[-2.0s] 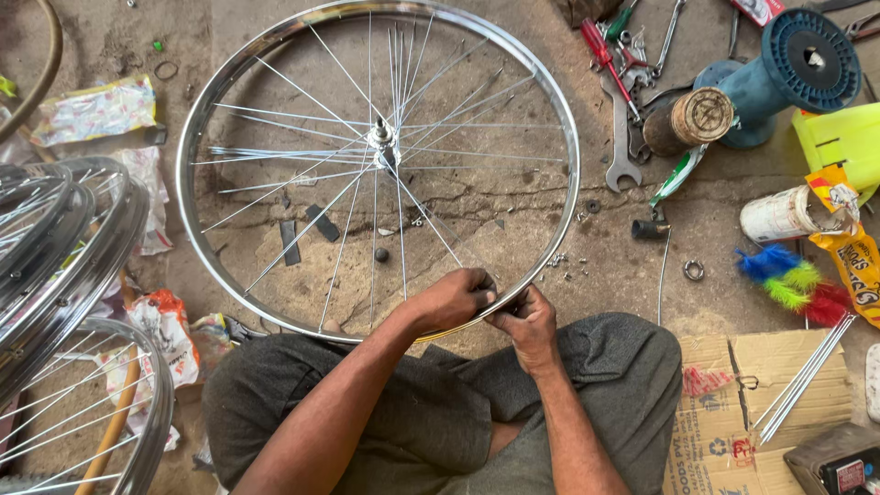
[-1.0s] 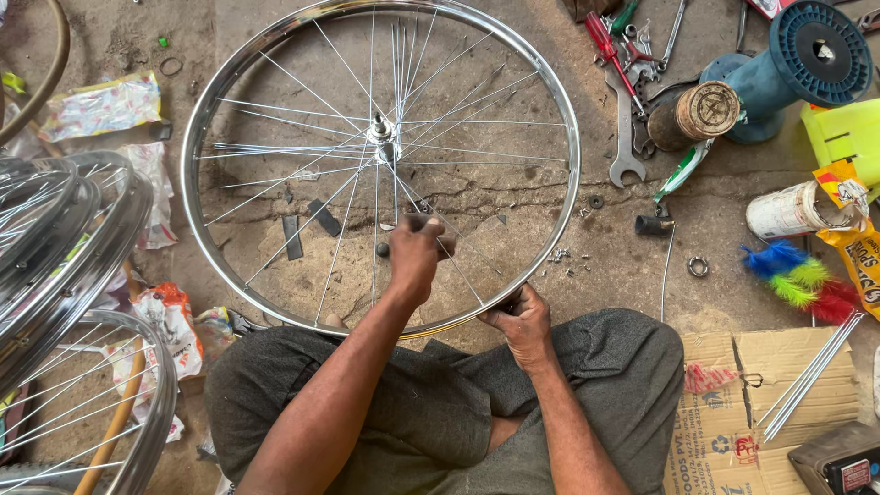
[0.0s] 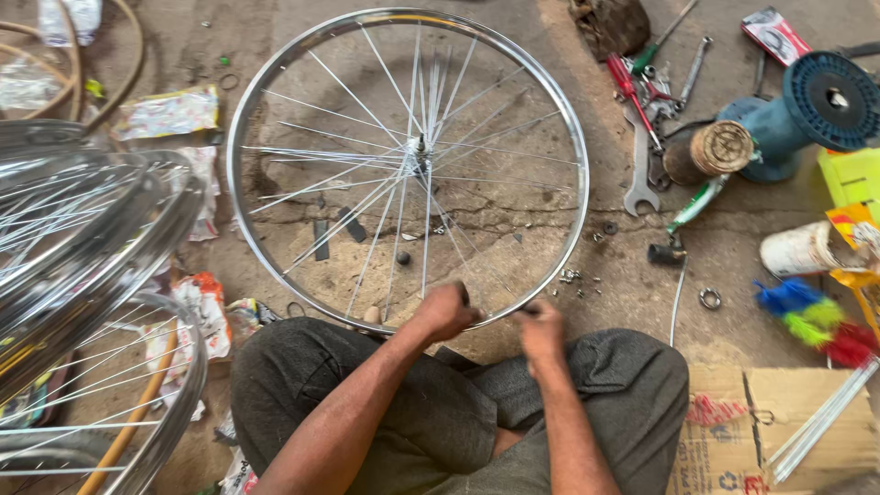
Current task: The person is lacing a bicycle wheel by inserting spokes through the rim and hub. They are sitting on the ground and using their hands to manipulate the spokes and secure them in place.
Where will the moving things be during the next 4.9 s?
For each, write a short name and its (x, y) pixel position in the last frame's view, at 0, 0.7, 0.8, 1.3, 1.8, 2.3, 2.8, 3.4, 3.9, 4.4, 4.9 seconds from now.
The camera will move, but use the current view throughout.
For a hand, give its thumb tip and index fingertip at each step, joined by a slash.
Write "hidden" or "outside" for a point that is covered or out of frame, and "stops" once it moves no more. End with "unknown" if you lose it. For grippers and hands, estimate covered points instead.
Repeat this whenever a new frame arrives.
chrome spoked bicycle wheel: (408, 168) (414, 175) (413, 173) (412, 163) (411, 146) (419, 161) (420, 164) (404, 162) stops
left hand: (476, 312)/(459, 305) (462, 164)/(450, 167) (456, 152)/(441, 154) (452, 148)/(441, 131) (444, 165)/(456, 165) (445, 180)/(456, 175) (500, 263)/(497, 278) (503, 257)/(504, 272) (513, 259)/(510, 282) (512, 263)/(511, 285) (507, 264)/(502, 272)
right hand: (514, 318)/(518, 310) (571, 282)/(573, 281) (557, 281)/(557, 283) (542, 275)/(542, 278) (517, 283)/(517, 287) (510, 290)/(513, 298) (510, 292)/(512, 296) (518, 299)/(519, 291) (533, 292)/(546, 286) (521, 300)/(529, 295) (507, 303)/(515, 300)

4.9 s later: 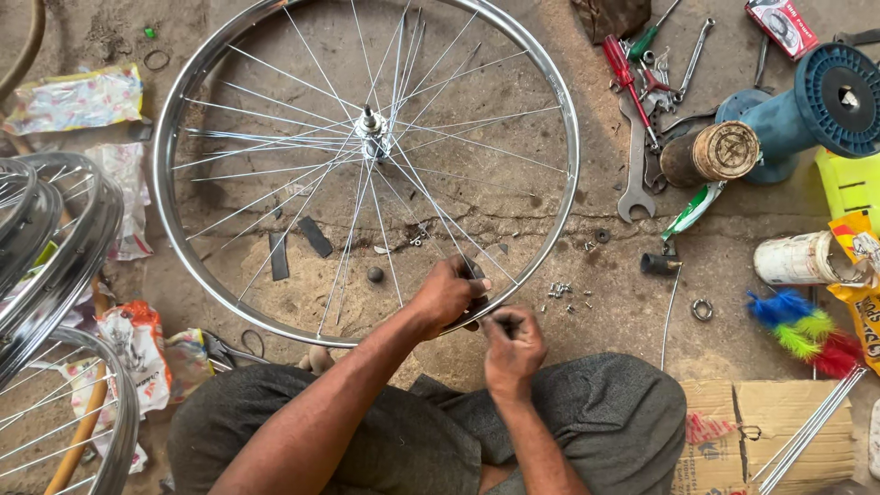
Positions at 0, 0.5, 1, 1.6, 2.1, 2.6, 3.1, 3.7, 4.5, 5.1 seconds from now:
left hand: (487, 277)/(482, 285) (484, 275)/(485, 297) (490, 278)/(489, 301) (489, 278)/(487, 301) (488, 279)/(486, 301) (482, 291)/(474, 294) (493, 296)/(480, 306) (491, 293)/(476, 305) (493, 291)/(474, 308) (471, 298)/(452, 309)
right hand: (486, 317)/(495, 314) (489, 315)/(500, 315) (490, 315)/(501, 314) (496, 313)/(506, 308) (495, 313)/(507, 306) (493, 310)/(502, 302) (493, 311)/(496, 305) (493, 311)/(496, 305) (492, 311)/(495, 310) (508, 307)/(513, 300)

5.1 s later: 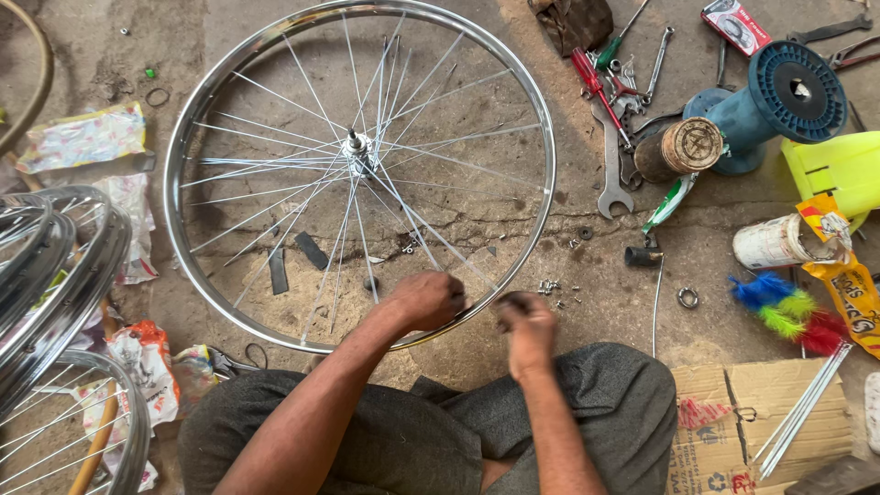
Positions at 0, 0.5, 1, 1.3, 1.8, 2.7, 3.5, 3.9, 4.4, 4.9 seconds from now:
chrome spoked bicycle wheel: (360, 173) (346, 174) (338, 168) (322, 165) (328, 172) (335, 188) (338, 187) (335, 183) (343, 177) (344, 182)
left hand: (462, 301)/(445, 313) (464, 277)/(458, 273) (434, 285)/(425, 290) (431, 286)/(423, 290) (443, 278)/(438, 278) (463, 294)/(445, 287) (463, 294)/(454, 293) (449, 297)/(444, 290) (454, 306)/(448, 288) (454, 306)/(447, 289)
right hand: (499, 308)/(504, 301) (504, 296)/(500, 285) (523, 295)/(521, 293) (498, 298)/(498, 293) (480, 303)/(480, 294) (475, 313)/(482, 306) (506, 298)/(509, 294) (507, 194)/(522, 171) (514, 202)/(529, 172) (516, 205)/(525, 178)

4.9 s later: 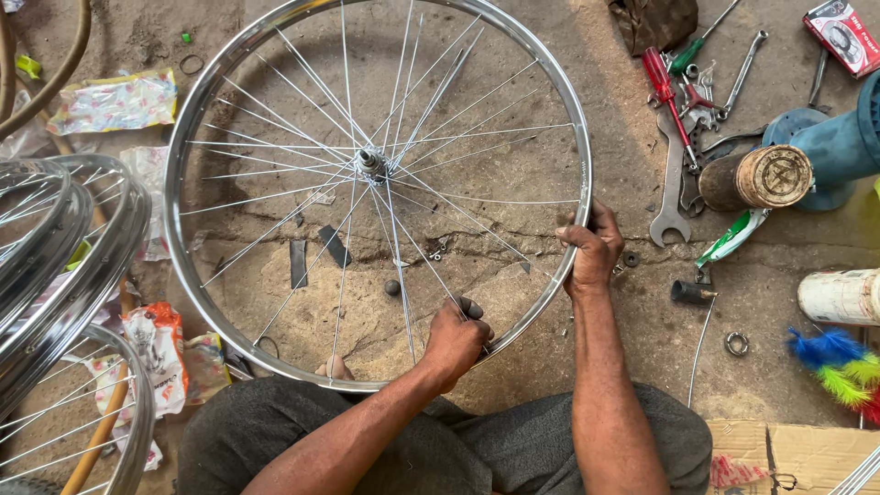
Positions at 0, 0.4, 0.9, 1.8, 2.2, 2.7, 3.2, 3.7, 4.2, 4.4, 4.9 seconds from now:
left hand: (483, 334)/(477, 313) (493, 330)/(485, 328) (495, 334)/(478, 336) (486, 313)/(472, 314) (501, 313)/(488, 308) (505, 310)/(492, 307) (509, 309)/(495, 306) (496, 304)/(490, 305) (507, 312)/(504, 316) stops
right hand: (564, 229)/(579, 199) (608, 216)/(597, 217) (563, 338)/(556, 327) (511, 349)/(514, 337) (510, 340)/(520, 334) (519, 333)/(530, 330) (521, 331)/(534, 326) (519, 340)/(526, 332) (513, 336)/(519, 328) stops

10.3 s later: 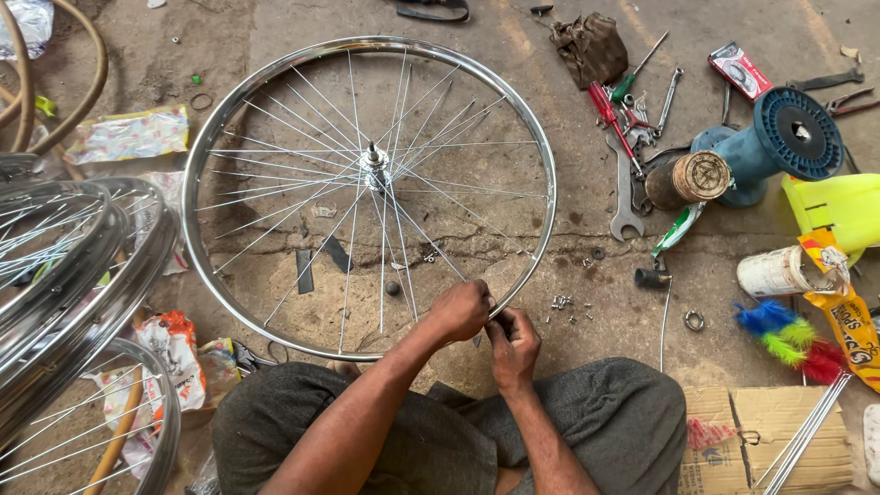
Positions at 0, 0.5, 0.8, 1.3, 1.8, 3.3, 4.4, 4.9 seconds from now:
bunch of small metal spoke nipples: (562, 302) (562, 302) (562, 302) (562, 302) (562, 302) hidden hidden (539, 310)
left hand: (491, 302)/(484, 313) (493, 302)/(481, 315) (494, 303)/(480, 318) (494, 305)/(477, 308) (508, 309)/(533, 330) (508, 320)/(504, 323) (508, 319)/(517, 337) (517, 316)/(536, 340)
right hand: (490, 321)/(492, 316) (490, 320)/(490, 316) (491, 320)/(490, 317) (509, 312)/(508, 311) (531, 333)/(524, 325) (514, 273)/(525, 249) (527, 300)/(530, 298) (540, 317)/(543, 316)

